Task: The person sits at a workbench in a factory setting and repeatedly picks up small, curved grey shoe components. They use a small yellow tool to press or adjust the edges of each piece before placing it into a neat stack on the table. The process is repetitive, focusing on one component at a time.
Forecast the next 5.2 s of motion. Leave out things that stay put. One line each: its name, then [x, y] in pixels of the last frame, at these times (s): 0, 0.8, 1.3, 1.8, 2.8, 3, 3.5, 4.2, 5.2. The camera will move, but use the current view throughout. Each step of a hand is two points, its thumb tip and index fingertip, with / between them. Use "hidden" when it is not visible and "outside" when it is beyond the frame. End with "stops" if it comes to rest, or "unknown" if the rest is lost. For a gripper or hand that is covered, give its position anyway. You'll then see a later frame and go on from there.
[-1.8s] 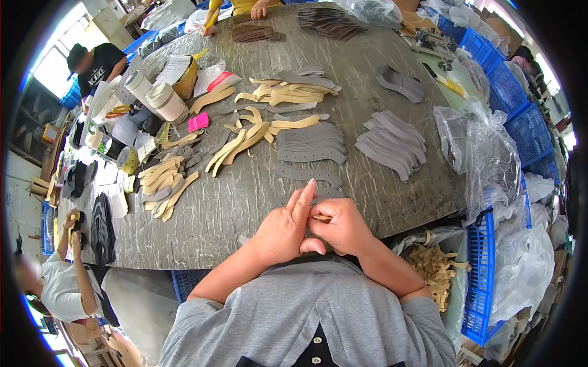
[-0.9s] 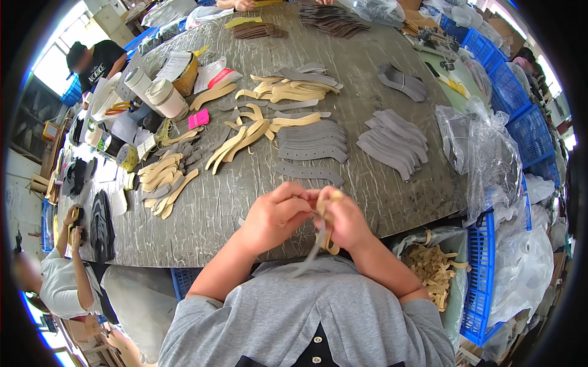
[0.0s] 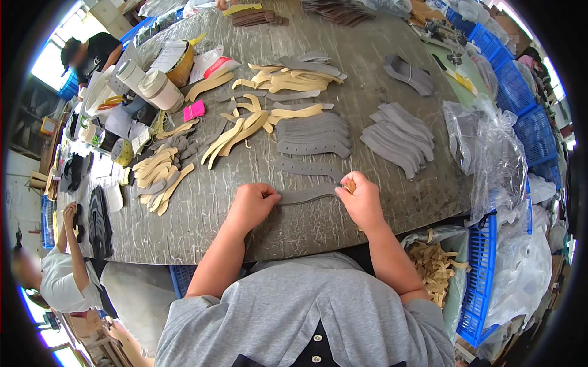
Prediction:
curved grey strip: [308, 194] [301, 197] [320, 193] [334, 189] hidden hidden hidden hidden hidden
curved grey strip: hidden hidden hidden hidden [323, 238] [325, 247] [307, 173] [316, 191] [310, 192]
bunch of tan backing strips: [351, 187] [378, 220] [353, 216] [322, 211] [337, 229] [334, 228] [347, 225] [363, 220] [361, 219]
left hand: [278, 197]/[274, 197] [281, 198]/[276, 197] [286, 192]/[282, 188] [331, 240]/[313, 168] [311, 206]/[322, 184] [307, 209]/[312, 201] [275, 184]/[273, 189] [281, 194]/[278, 197] [282, 194]/[278, 193]
right hand: [338, 189]/[345, 184] [334, 204]/[321, 194] [351, 191]/[351, 182] [308, 213]/[309, 210] [326, 202]/[321, 203] [331, 195]/[323, 195] [327, 199]/[324, 182] [349, 191]/[353, 190] [343, 189]/[342, 183]

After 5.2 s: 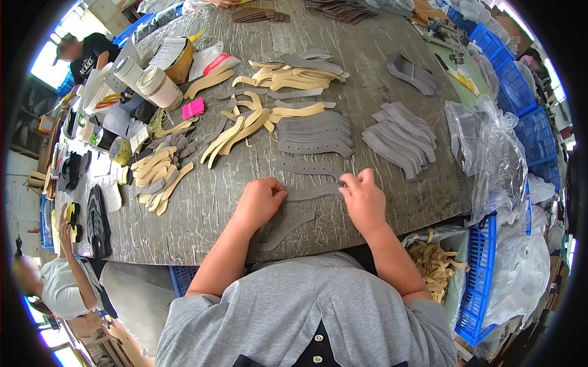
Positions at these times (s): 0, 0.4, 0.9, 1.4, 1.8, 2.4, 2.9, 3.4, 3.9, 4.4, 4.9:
curved grey strip: [312, 193] [308, 194] [374, 157] [400, 160] [400, 160] hidden hidden hidden hidden hidden hidden
curved grey strip: hidden hidden hidden hidden hidden hidden hidden hidden hidden [293, 225] [289, 195]
bunch of tan backing strips: [362, 219] [361, 218] [340, 216] [313, 212] [331, 243] [315, 215] [334, 238] [326, 242] [309, 214] [328, 237] [349, 213]
left hand: [283, 193]/[279, 192] [283, 192]/[278, 190] [287, 182]/[283, 167] [331, 235]/[323, 173] [324, 241]/[326, 181] [323, 249]/[322, 175] [307, 201]/[313, 173] [278, 207]/[310, 160] [309, 233]/[306, 157] [290, 174]/[302, 169] [291, 198]/[293, 195]
right hand: [345, 188]/[344, 182] [315, 207]/[301, 198] [386, 158]/[385, 155] [301, 223]/[301, 209] [299, 222]/[296, 217] [302, 221]/[301, 214] [305, 215]/[304, 214] [294, 211]/[292, 208] [294, 219]/[291, 210] [309, 202]/[308, 202] [361, 178]/[357, 173]

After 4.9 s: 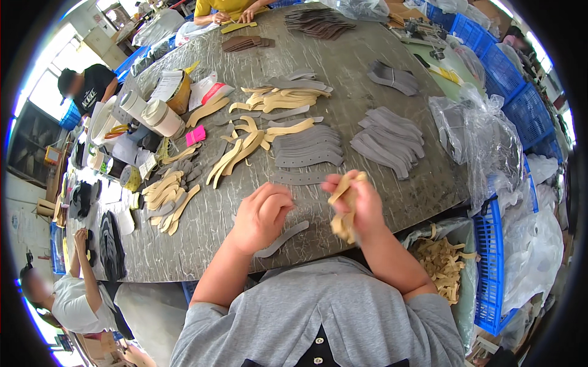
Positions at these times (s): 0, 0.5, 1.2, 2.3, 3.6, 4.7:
curved grey strip: [287, 204] [282, 183] [268, 197] [312, 209] hidden hidden
bunch of tan backing strips: [345, 216] [433, 260] hidden hidden hidden hidden
fanned stack of perforated grey pieces: [308, 150] [308, 150] [293, 187] [307, 177] stops
perforated grey shoe piece: [306, 178] [306, 178] [289, 211] [313, 212] hidden hidden
left hand: [289, 206]/[289, 202] [243, 194]/[240, 193] [233, 212]/[233, 211] [283, 214]/[280, 213] [329, 239]/[313, 179] [322, 257]/[315, 185]
right hand: [352, 181]/[347, 178] [445, 245]/[449, 243] [301, 206]/[306, 167] [341, 199]/[345, 190] [304, 220]/[302, 216] [302, 223]/[298, 221]

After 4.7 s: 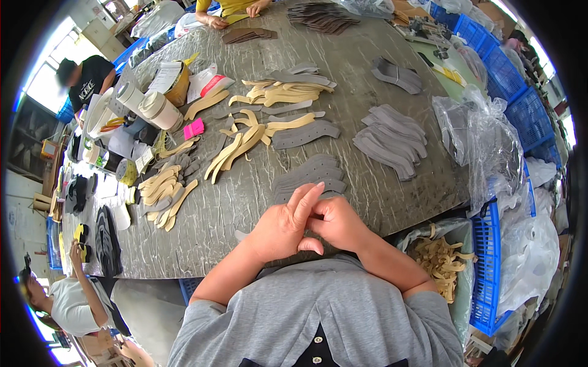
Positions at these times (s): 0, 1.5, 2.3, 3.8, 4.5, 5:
curved grey strip: [243, 237] [292, 230] [311, 214] [312, 211] [309, 216] [282, 248]
left hand: [324, 257]/[318, 183] [301, 210]/[301, 205] [303, 220]/[308, 211] [302, 222]/[309, 212] [308, 224]/[306, 212] [301, 214]/[301, 209]
right hand: [304, 222]/[299, 219] [309, 203]/[306, 204] [315, 209]/[310, 212] [316, 209]/[313, 213] [316, 222]/[317, 222] [315, 216]/[315, 214]

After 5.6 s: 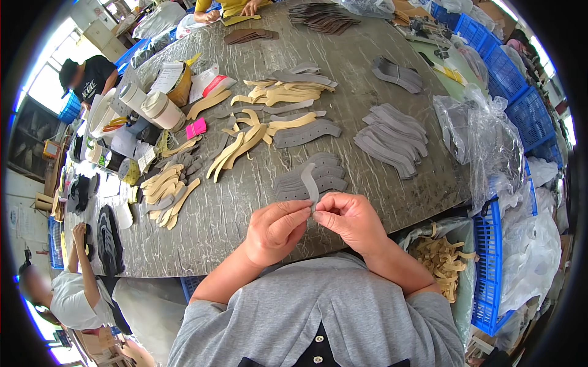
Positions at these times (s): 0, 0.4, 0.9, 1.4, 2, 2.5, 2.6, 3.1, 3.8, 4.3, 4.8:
curved grey strip: [311, 183] [313, 183] [315, 188] [309, 214] [312, 217] [243, 227] [242, 225] [264, 215] [254, 221] [259, 227] [256, 227]
curved grey strip: hidden hidden hidden hidden hidden hidden hidden hidden [283, 224] [307, 228] [306, 228]
tan backing strip: hidden hidden hidden hidden hidden hidden hidden [314, 214] [384, 187] [335, 205] hidden
left hand: [304, 216]/[308, 210] [303, 216]/[307, 212] [307, 220]/[316, 210] [306, 222]/[306, 211] [313, 226]/[312, 213] [303, 228]/[314, 215] [302, 228]/[312, 217] [289, 223]/[292, 220] [269, 223]/[270, 221] [285, 251]/[284, 247] [285, 248]/[285, 245]
right hand: [314, 214]/[313, 215] [315, 216]/[313, 217] [317, 221]/[320, 218] [315, 223]/[316, 222] [317, 214]/[320, 218] [316, 216]/[321, 220] [316, 217]/[320, 220] [320, 210]/[325, 207] [388, 163]/[385, 166] [325, 231]/[325, 228] [321, 224]/[323, 224]

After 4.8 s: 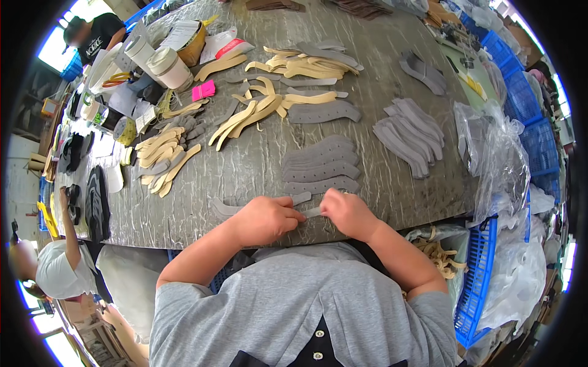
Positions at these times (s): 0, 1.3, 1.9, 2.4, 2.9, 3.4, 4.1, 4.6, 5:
curved grey strip: [257, 205] [321, 186] [323, 184] [323, 185] [322, 185] [315, 186] [379, 154] [401, 160] [401, 160]
curved grey strip: [311, 213] [284, 215] [284, 215] [284, 215] [284, 215] [284, 215] [284, 215] [294, 219] [292, 221]
left hand: [284, 230]/[285, 228] [283, 195]/[278, 196] [287, 185]/[281, 189] [290, 187]/[282, 190] [290, 188]/[282, 190] [290, 187]/[282, 187] [292, 197]/[282, 195] [309, 196]/[313, 193] [313, 194]/[318, 188]
right hand: [325, 210]/[328, 211] [347, 189]/[351, 189] [353, 182]/[360, 176] [352, 182]/[359, 174] [350, 185]/[356, 176] [331, 198]/[312, 190] [389, 158]/[388, 154] [321, 201]/[323, 197] [321, 201]/[321, 201]

